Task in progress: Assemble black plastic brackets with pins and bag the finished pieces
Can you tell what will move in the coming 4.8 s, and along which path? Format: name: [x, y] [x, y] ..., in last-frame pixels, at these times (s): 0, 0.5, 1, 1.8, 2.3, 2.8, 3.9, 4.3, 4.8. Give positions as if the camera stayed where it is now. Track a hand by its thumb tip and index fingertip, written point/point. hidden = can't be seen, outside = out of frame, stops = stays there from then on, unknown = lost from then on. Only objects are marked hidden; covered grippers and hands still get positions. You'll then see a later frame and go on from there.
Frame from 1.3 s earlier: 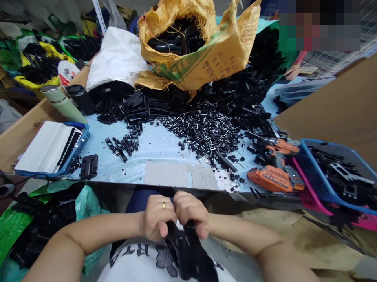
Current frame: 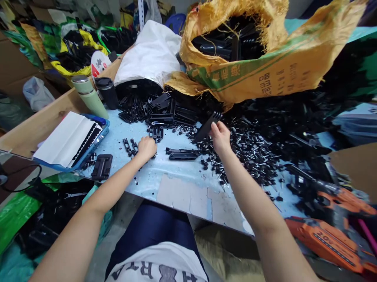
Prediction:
wide black plastic bracket arm: [207, 127] [195, 188] [203, 199] [198, 204] [196, 194] [191, 193] [194, 194] [194, 194] [187, 192]
short black plastic link: [153, 150] [174, 168] [190, 193] hidden hidden hidden [180, 206] stops
long black plastic bracket arm: hidden hidden hidden hidden hidden [222, 190] [216, 210] stops
small metal pin: hidden hidden hidden hidden hidden hidden hidden [201, 174] [165, 185]
left hand: [154, 143]/[151, 142] [172, 171]/[174, 164] [194, 195]/[196, 183] [190, 199]/[200, 193] [188, 193]/[195, 189] [193, 198]/[196, 191] [209, 181]/[210, 174] [196, 171]/[198, 172] [166, 171]/[163, 170]
right hand: [212, 124]/[209, 123] [194, 187]/[191, 177] [199, 199]/[196, 181] [218, 158]/[216, 151] [228, 123]/[224, 122] [222, 193]/[223, 185] [215, 201]/[219, 198] [222, 192]/[219, 190] [208, 201]/[202, 197]

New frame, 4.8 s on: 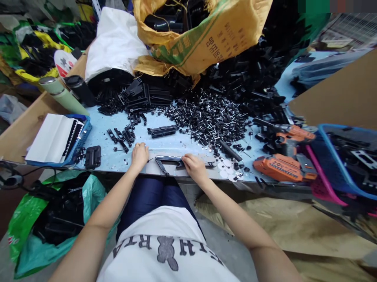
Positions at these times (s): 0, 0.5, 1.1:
left hand: [149, 147]/[147, 147] [157, 168]/[156, 166] [156, 153]/[155, 160]

